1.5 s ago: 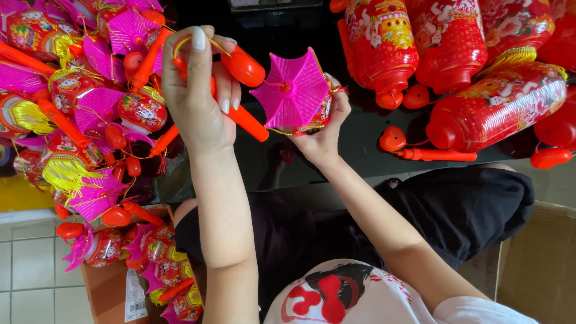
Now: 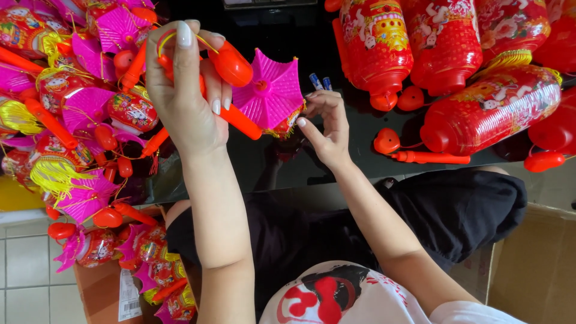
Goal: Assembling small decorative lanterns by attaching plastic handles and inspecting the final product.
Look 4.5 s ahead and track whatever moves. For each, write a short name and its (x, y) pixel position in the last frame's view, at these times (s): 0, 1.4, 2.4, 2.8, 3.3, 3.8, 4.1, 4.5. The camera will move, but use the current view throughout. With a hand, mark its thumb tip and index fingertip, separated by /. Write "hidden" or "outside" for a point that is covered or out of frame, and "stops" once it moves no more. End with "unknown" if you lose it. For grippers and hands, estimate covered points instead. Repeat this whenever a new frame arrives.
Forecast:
small red lantern with pink roof and yellow tassel: (273, 95) (275, 86) (293, 124) (308, 110) (307, 97) (301, 102) stops
orange-red plastic lantern handle tube: (225, 108) (235, 109) (235, 130) (221, 118) (234, 119) (243, 115) (265, 125) (260, 113)
left hand: (178, 36)/(197, 33) (188, 34)/(206, 27) (200, 42)/(219, 50) (213, 48)/(212, 15) (226, 101)/(220, 82) (226, 105)/(246, 88) (256, 114)/(274, 106) (254, 111)/(272, 111)
right hand: (301, 120)/(312, 102) (289, 124)/(298, 124) (324, 110)/(280, 78) (335, 114)/(301, 84) (341, 90)/(303, 89) (330, 93)/(297, 97) stops

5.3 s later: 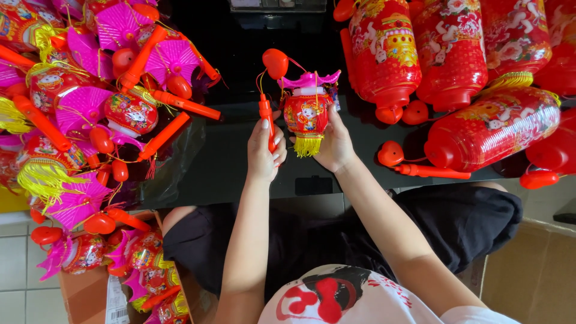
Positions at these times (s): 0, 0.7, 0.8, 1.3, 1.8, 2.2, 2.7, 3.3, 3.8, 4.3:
orange-red plastic lantern handle tube: (267, 123) (264, 121) (264, 121) (263, 125) (266, 125) (265, 124) (266, 127) (266, 123) (256, 122) (260, 126)
left hand: (265, 122)/(278, 116) (260, 120)/(276, 117) (261, 120)/(277, 118) (257, 118)/(277, 119) (263, 120)/(278, 117) (262, 119)/(279, 123) (265, 122)/(276, 111) (261, 120)/(279, 115) (268, 121)/(271, 106) (264, 121)/(280, 120)
right hand: (334, 104)/(303, 109) (334, 103)/(302, 109) (333, 103)/(302, 109) (333, 102)/(301, 107) (332, 103)/(301, 108) (333, 102)/(302, 108) (332, 102)/(302, 107) (335, 103)/(302, 109) (319, 126)/(304, 110) (328, 113)/(306, 105)

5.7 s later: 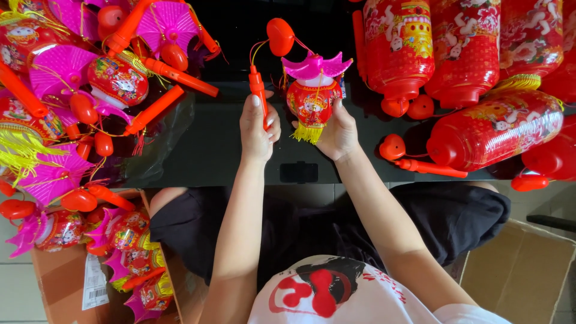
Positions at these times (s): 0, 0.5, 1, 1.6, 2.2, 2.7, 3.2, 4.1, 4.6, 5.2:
small red lantern with pink roof and yellow tassel: (313, 97) (314, 96) (316, 96) (315, 96) (272, 90) (226, 99) stops
orange-red plastic lantern handle tube: (260, 99) (258, 99) (260, 99) (263, 100) (261, 102) (309, 84) (315, 89) (304, 77) stops
left hand: (254, 98)/(269, 96) (253, 99)/(267, 96) (255, 98)/(271, 98) (259, 101)/(272, 99) (236, 92)/(268, 79) (306, 81)/(307, 61) (299, 70)/(311, 56) (285, 62)/(292, 47) (280, 61)/(287, 50) (276, 60)/(284, 49)
right hand: (338, 96)/(314, 90) (339, 97)/(315, 91) (339, 96)/(313, 91) (339, 97)/(314, 91) (289, 95)/(287, 83) (328, 112)/(317, 110) (330, 110)/(327, 102) (319, 81)/(309, 85) (310, 88)/(316, 79) (314, 89)/(326, 61)

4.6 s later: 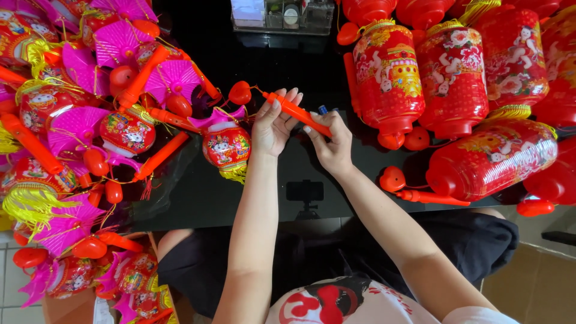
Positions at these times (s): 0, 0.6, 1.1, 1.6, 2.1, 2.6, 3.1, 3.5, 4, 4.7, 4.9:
orange-red plastic lantern handle tube: (301, 115) (302, 115) (299, 111) (298, 113) (297, 114) (290, 118) (298, 102) (277, 102) (291, 121) (291, 130) (293, 128)
small blue and white battery: (323, 110) (323, 110) (323, 110) (323, 110) (323, 110) (323, 110) (323, 110) (323, 110) (323, 109) (310, 121) (314, 117)
left hand: (278, 102)/(284, 90) (274, 101)/(281, 89) (274, 98)/(281, 87) (273, 98)/(280, 87) (270, 97)/(280, 87) (264, 95)/(275, 86) (276, 94)/(291, 94) (269, 94)/(270, 96) (286, 99)/(289, 112) (290, 105)/(289, 118) (291, 104)/(291, 116)
right hand: (307, 127)/(313, 118) (311, 128)/(321, 103) (322, 120)/(316, 109) (319, 123)/(312, 112) (310, 125)/(309, 113) (294, 143)/(298, 114) (307, 124)/(306, 112) (306, 128)/(308, 112) (320, 118)/(326, 109) (315, 125)/(315, 118) (313, 121)/(312, 108)

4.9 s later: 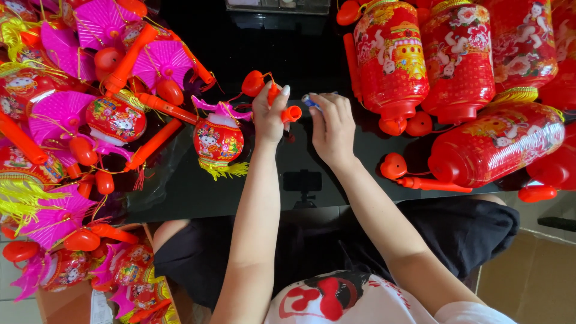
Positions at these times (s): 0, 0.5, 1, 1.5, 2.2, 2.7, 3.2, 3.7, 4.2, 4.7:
orange-red plastic lantern handle tube: (290, 115) (298, 118) (295, 118) (287, 113) (291, 113) (291, 109) (312, 92) (306, 98) (305, 95) (304, 100)
small blue and white battery: (336, 98) (336, 98) hidden hidden (306, 96) (298, 103) (304, 68) hidden hidden hidden
left hand: (288, 90)/(288, 103) (292, 92)/(290, 104) (290, 90)/(287, 102) (283, 87)/(281, 98) (285, 88)/(285, 99) (280, 85)/(283, 94) (271, 79)/(280, 67) (282, 77)/(283, 69) (289, 77)/(285, 62) (286, 78)/(285, 67)
right hand: (311, 107)/(310, 94) (322, 119)/(318, 111) (309, 115)/(308, 95) (328, 104)/(332, 80) (313, 97)/(315, 81) (282, 115)/(287, 87) (312, 87)/(301, 80) (297, 97)/(300, 85) (305, 99)/(306, 87) (310, 91)/(304, 90)

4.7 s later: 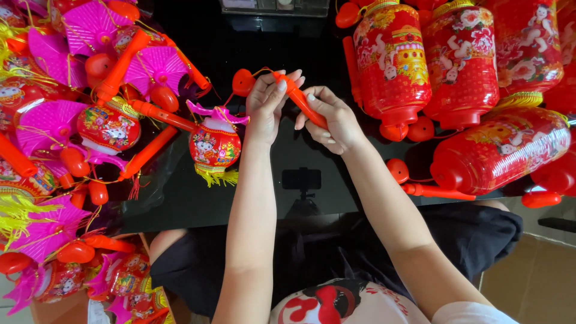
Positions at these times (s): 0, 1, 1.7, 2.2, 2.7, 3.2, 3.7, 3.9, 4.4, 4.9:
left hand: (286, 82)/(285, 71) (288, 84)/(291, 69) (282, 85)/(287, 72) (285, 85)/(286, 73) (284, 84)/(286, 72) (286, 82)/(296, 71) (292, 84)/(301, 68) (295, 84)/(301, 76) stops
right hand: (311, 96)/(305, 94) (314, 92)/(298, 102) (307, 99)/(294, 102) (311, 97)/(293, 102) (307, 97)/(292, 109) (299, 97)/(288, 110) stops

